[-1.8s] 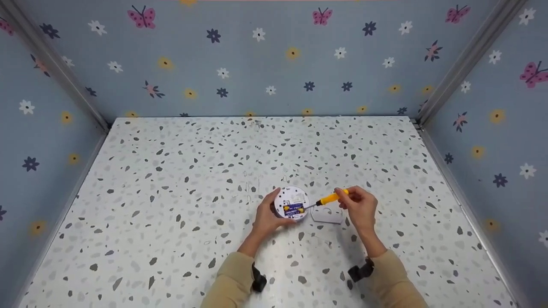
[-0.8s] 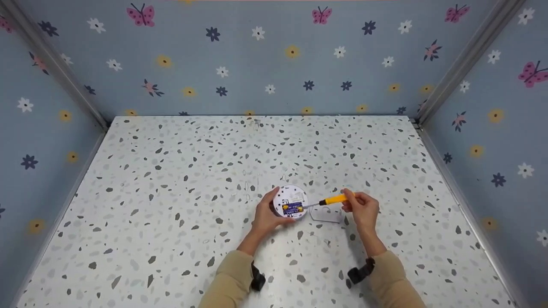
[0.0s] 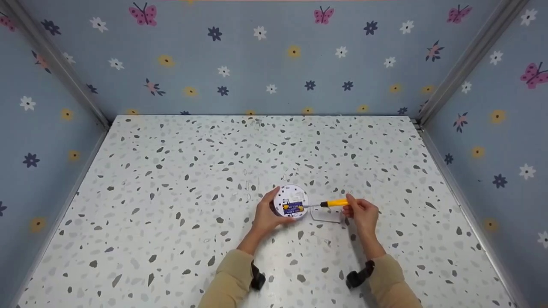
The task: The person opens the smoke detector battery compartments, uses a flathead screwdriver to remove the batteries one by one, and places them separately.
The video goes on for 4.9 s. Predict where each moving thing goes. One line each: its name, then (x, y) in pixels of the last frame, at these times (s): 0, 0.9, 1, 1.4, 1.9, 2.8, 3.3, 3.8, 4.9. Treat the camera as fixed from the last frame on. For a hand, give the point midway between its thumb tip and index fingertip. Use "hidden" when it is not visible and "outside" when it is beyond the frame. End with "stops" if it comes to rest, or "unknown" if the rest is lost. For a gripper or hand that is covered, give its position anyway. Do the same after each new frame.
left hand: (281, 199) (280, 199) (280, 198) (281, 199) (278, 201) (268, 200) (271, 185) (279, 180) (274, 188)

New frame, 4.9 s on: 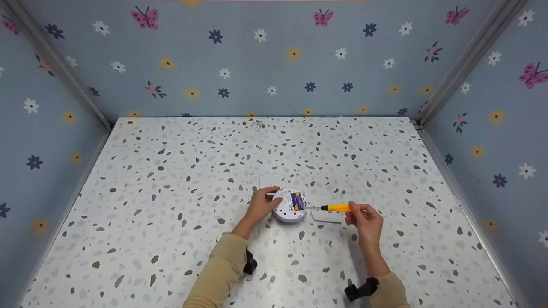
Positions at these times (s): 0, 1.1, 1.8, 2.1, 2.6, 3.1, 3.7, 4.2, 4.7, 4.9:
yellow-handled screwdriver: (334, 208) (333, 204) (330, 197) (329, 194) (327, 192) (324, 190) (325, 190) (326, 191) stops
left hand: (275, 189) (273, 199) stops
right hand: (346, 200) (345, 196) (340, 189) (339, 186) (335, 183) (330, 180) (331, 181) (334, 181) (336, 183) (338, 185)

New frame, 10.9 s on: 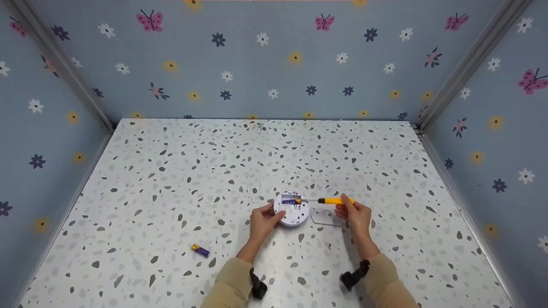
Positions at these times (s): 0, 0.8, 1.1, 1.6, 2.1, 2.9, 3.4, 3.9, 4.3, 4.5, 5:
yellow-handled screwdriver: (330, 201) (333, 200) (338, 196) (342, 192) stops
right hand: (336, 194) (338, 192) (345, 190) (349, 186) (350, 187) (351, 190) (341, 191) (323, 192) (310, 193) (304, 194) (296, 194)

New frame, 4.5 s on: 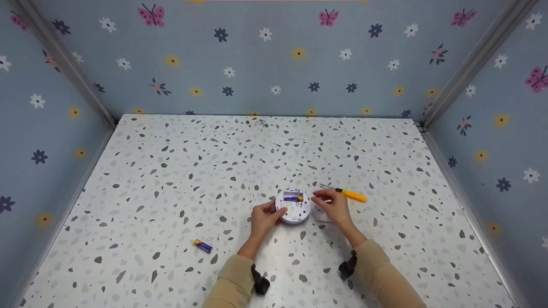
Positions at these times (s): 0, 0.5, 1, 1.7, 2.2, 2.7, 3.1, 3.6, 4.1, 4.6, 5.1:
blue and yellow battery: (294, 198) (294, 198) (293, 199) (293, 199) (293, 199) (294, 199) (294, 199) (293, 199) (296, 197) (303, 201) (313, 210)
right hand: (307, 191) (298, 192) (296, 193) (295, 192) (295, 191) (297, 190) (295, 192) (294, 193) (295, 192) (302, 194) (314, 205)

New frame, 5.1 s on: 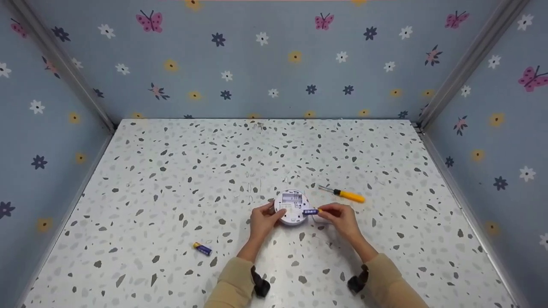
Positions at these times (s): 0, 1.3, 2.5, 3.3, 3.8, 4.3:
blue and yellow battery: (312, 211) (325, 232) stops
left hand: (274, 202) (275, 202) (274, 202) (265, 208) (244, 213) (222, 224)
right hand: (312, 206) (324, 227) (326, 217) (324, 207) (313, 200) (305, 197)

